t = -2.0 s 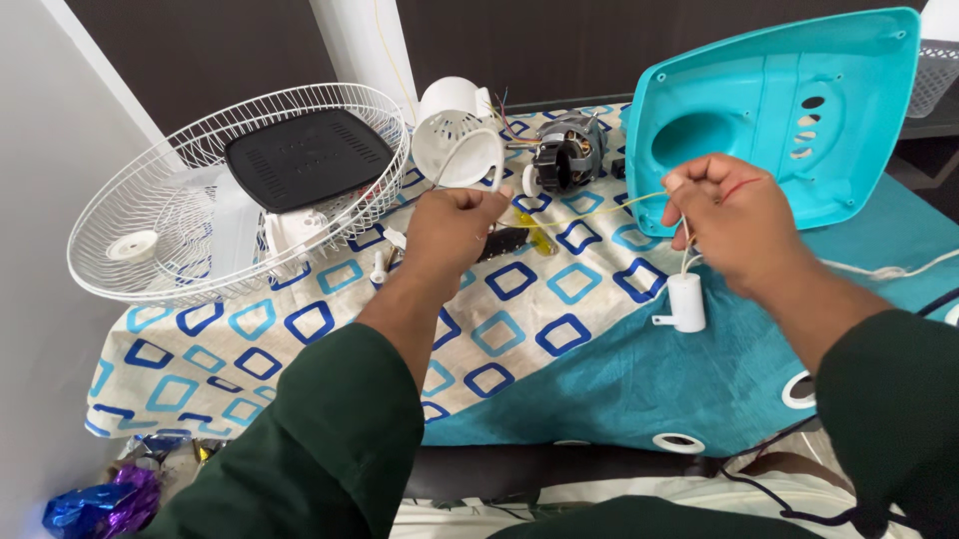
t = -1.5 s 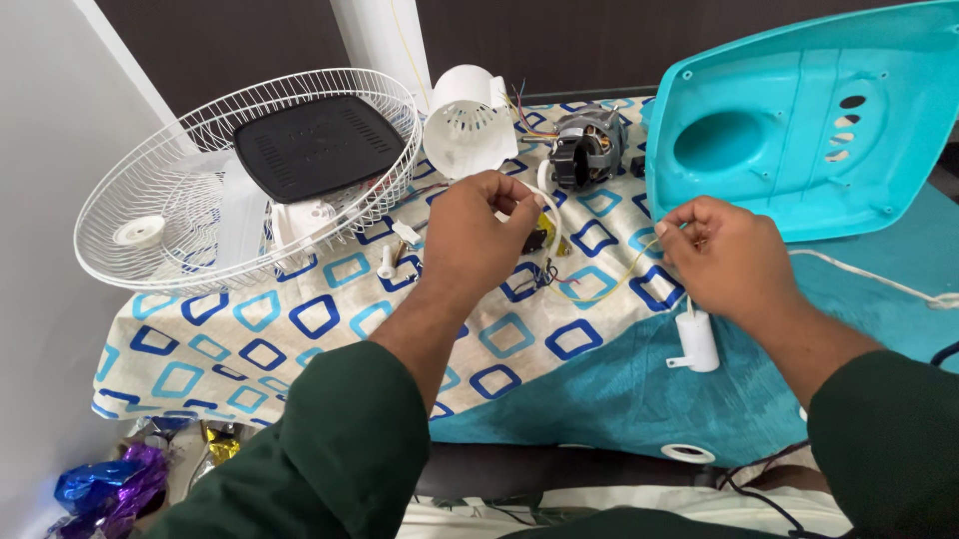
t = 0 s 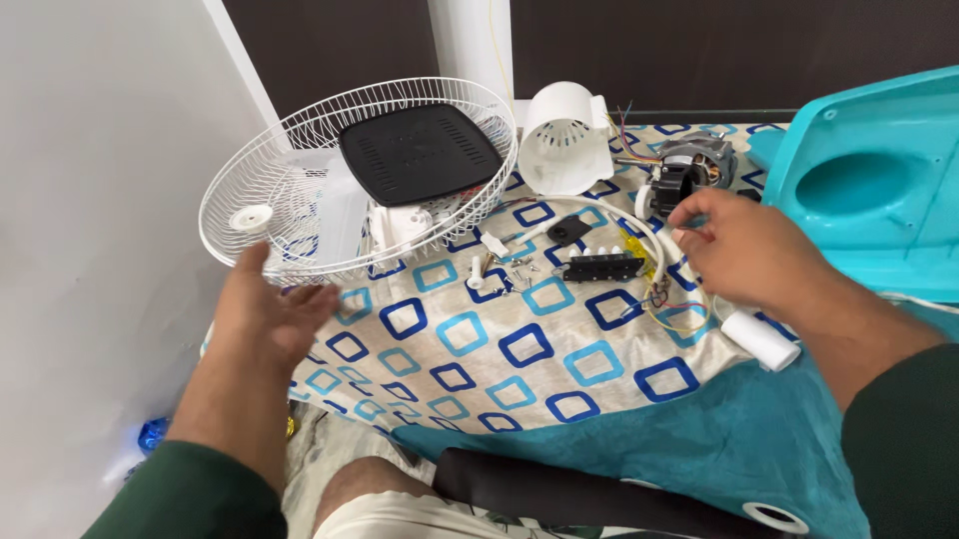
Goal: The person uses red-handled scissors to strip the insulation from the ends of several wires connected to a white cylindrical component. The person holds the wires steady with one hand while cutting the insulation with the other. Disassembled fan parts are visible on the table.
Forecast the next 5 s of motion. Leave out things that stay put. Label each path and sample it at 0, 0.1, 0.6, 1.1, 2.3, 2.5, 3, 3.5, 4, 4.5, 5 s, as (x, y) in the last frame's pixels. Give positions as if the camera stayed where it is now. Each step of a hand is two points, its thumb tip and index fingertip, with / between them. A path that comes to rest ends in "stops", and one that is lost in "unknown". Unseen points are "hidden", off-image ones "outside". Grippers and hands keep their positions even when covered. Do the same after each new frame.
red-handled scissors: hidden hidden hidden hidden (479, 189) (479, 189) (479, 189) (583, 163) (601, 135) (633, 220) (615, 260)
white wire fan guard with fan parts: (360, 180) (360, 180) (349, 180) (349, 181) (250, 117) (265, 115) (320, 117) (365, 117) (403, 126) (393, 142) (373, 178)
white cylindrical capacitor with wires: (760, 340) (745, 331) (657, 225) hidden hidden (707, 291) stops
left hand: (263, 248)/(283, 275) (287, 245)/(308, 266) (303, 251)/(310, 267) (306, 244)/(312, 248) (206, 202)/(232, 199) (218, 204)/(243, 193) (263, 214)/(280, 201) (298, 212)/(307, 212) (329, 226)/(339, 221) (343, 229)/(349, 226) (368, 241)/(370, 242)
right hand: (676, 243)/(675, 232) (679, 229)/(682, 224) (665, 160)/(673, 144) (630, 290)/(658, 261) (632, 262)/(664, 234) (597, 261)/(608, 225) (590, 223)/(590, 192) (608, 200)/(624, 187) (633, 170)/(643, 172) (664, 191)/(676, 188) (680, 223)/(677, 227)

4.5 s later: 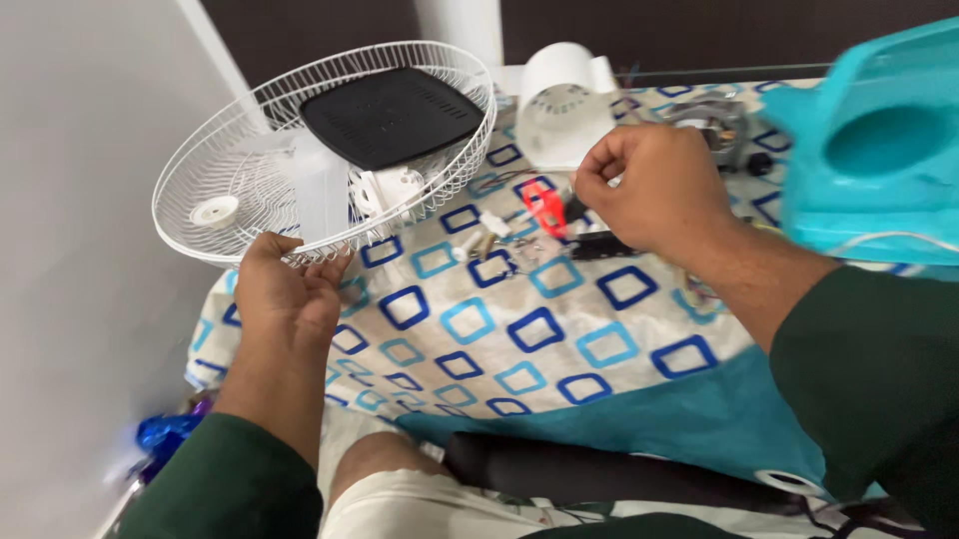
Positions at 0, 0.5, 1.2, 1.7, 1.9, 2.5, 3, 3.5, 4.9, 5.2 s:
red-handled scissors: (548, 207) (533, 241) (693, 348) (669, 386) (673, 419) (677, 383) (723, 383) (723, 366) (716, 354) (718, 354)
white wire fan guard with fan parts: (325, 154) (312, 189) (322, 223) stops
left hand: (290, 243)/(297, 240) (318, 253)/(322, 255) (359, 289)/(365, 302) (563, 339)/(573, 332) (656, 405)/(663, 404) (681, 397)/(665, 388) (681, 390)/(694, 372) (662, 367)/(634, 357) (649, 282)/(657, 281) (642, 294)/(646, 300)
right hand: (578, 180)/(589, 177) (590, 206)/(590, 210) (743, 286)/(734, 294) (704, 318)/(697, 319) (687, 333)/(679, 326) (679, 381)/(668, 366) (703, 373)/(696, 366) (716, 362)/(694, 357) (722, 333)/(676, 368) (720, 343)/(692, 367)

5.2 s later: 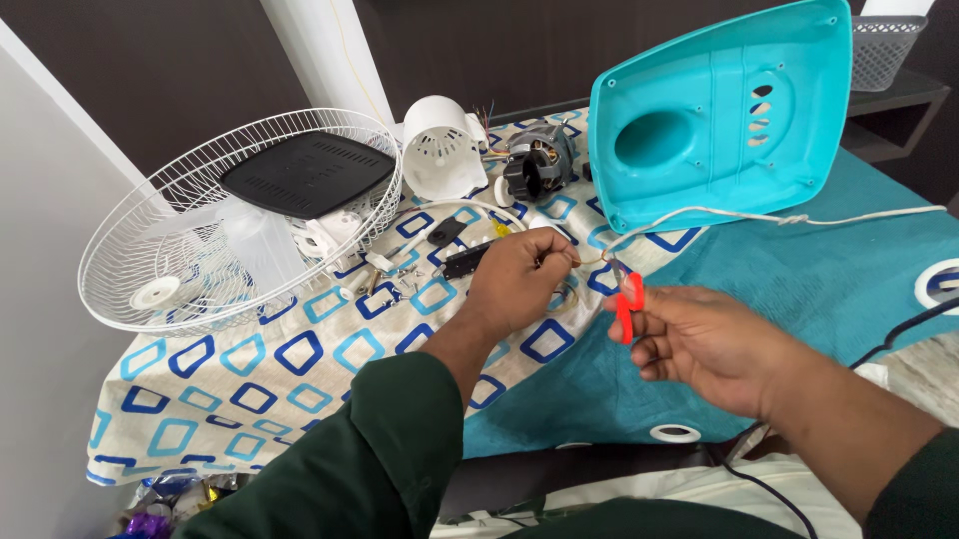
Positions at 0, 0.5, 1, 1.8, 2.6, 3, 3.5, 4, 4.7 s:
red-handled scissors: (626, 292) (627, 294) (637, 301) (631, 299) (649, 272) (638, 246) (848, 175) (728, 197) (613, 257)
knotted white power cord: (791, 220) (791, 220) (791, 220) (791, 220) (791, 220) (813, 239) (919, 192) hidden hidden
left hand: (565, 256)/(571, 262) (565, 259)/(573, 267) (561, 259)/(568, 267) (562, 265)/(563, 279) (550, 244)/(563, 251) (558, 252)/(564, 253) (560, 255)/(562, 256) (565, 256)/(563, 257) (561, 320)/(556, 290)
right hand: (637, 288)/(617, 315) (634, 279)/(618, 309) (638, 291)/(624, 317) (638, 281)/(616, 313) (653, 259)/(628, 278) (631, 242)/(627, 259) (832, 180)/(836, 189) (724, 214)/(735, 194) (619, 263)/(612, 248)

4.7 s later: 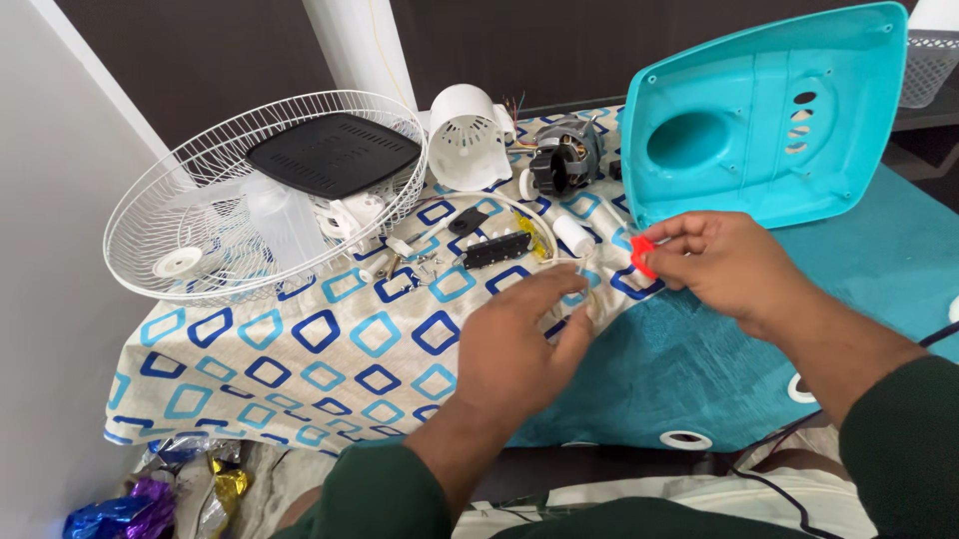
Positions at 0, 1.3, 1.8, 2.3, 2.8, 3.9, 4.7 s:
red-handled scissors: (644, 253) (383, 301) (334, 295) (324, 298) stops
white cylindrical capacitor with wires: (572, 235) (572, 235) (575, 232) (578, 236) (595, 240) (586, 242) (586, 253)
left hand: (587, 313)/(583, 282) (371, 294)/(369, 289) (352, 300)/(327, 284) (396, 299)/(367, 293) (580, 316)/(578, 285) (573, 273)/(564, 277) (556, 292)/(548, 297)
right hand: (644, 260)/(637, 245) (564, 318)/(569, 262) (616, 262)/(604, 255) (611, 268)/(604, 260) (657, 248)/(645, 244) (589, 274)/(581, 272) (579, 294)/(573, 291)

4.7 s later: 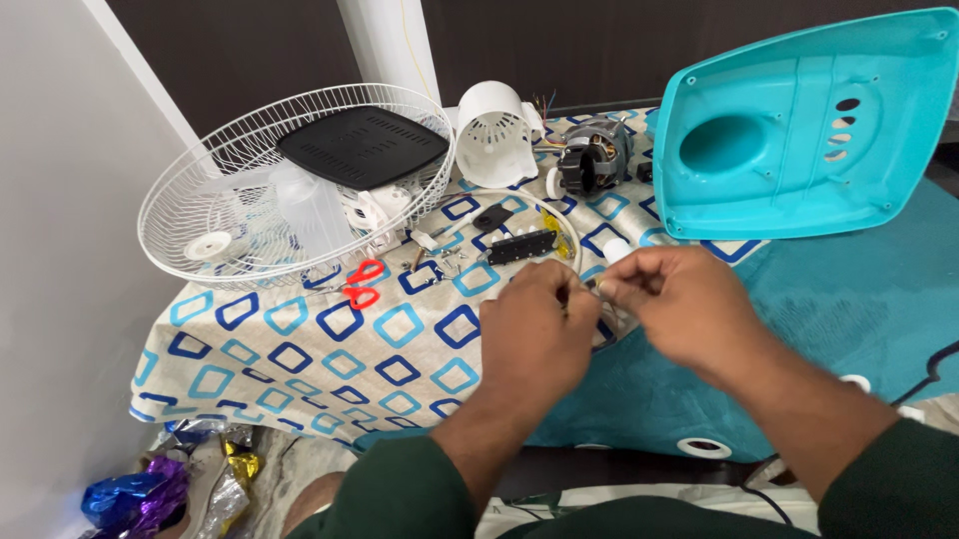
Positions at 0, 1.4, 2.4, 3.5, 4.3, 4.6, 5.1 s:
red-handled scissors: (355, 284) (355, 284) (355, 284) (639, 292) (691, 380) (694, 371) (694, 345)
white cylindrical capacitor with wires: (617, 252) (634, 261) (650, 255) stops
left hand: (585, 290)/(577, 295) (541, 284)/(559, 292) (461, 292)/(445, 274) (580, 326)/(587, 315) (656, 431)/(665, 425) (662, 416)/(664, 407) (597, 344)/(583, 313)
right hand: (607, 293)/(601, 290) (631, 301)/(644, 288) (627, 304)/(637, 295) (693, 304)/(676, 317) (686, 365)/(673, 385) (696, 361)/(677, 379) (703, 352)/(675, 340)

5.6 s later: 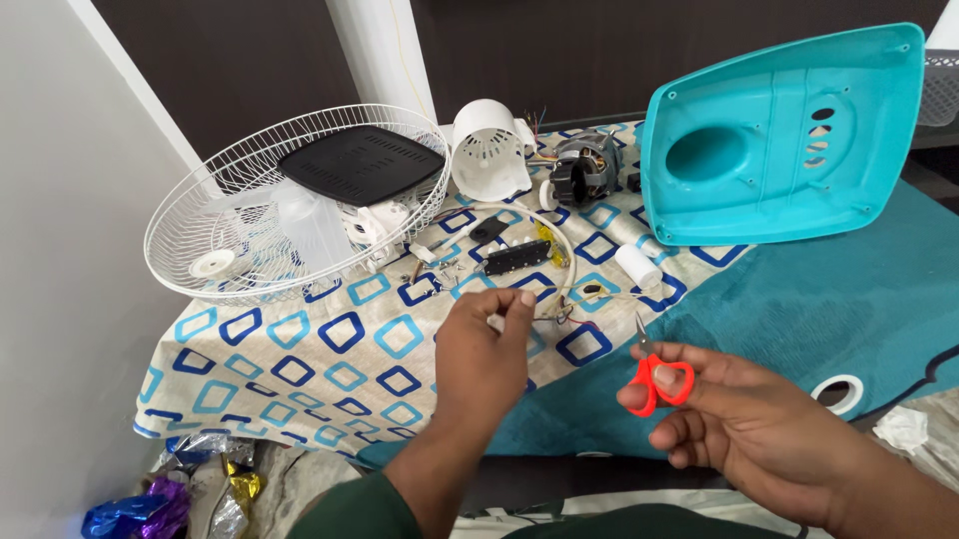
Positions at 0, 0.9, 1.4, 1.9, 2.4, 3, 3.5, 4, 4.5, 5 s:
red-handled scissors: (655, 371) (647, 263) (662, 311) (694, 315) (669, 323) (660, 332) (690, 310) (683, 304) (665, 305) (658, 332)
left hand: (529, 293)/(522, 301) (521, 273)/(532, 285) (588, 310)/(588, 280) (616, 316)/(612, 313) (617, 321)/(615, 318) (623, 321)/(617, 320) (542, 265)/(542, 262) (444, 277)/(432, 262) (626, 345)/(610, 313) (583, 303)/(589, 296)
right hand: (670, 374)/(648, 367) (666, 248)/(631, 281) (672, 295)/(651, 331) (694, 293)/(684, 319) (699, 288)/(656, 355) (679, 325)/(661, 352) (705, 284)/(672, 314) (698, 279)/(668, 322) (675, 282)/(643, 322) (672, 314)/(656, 354)

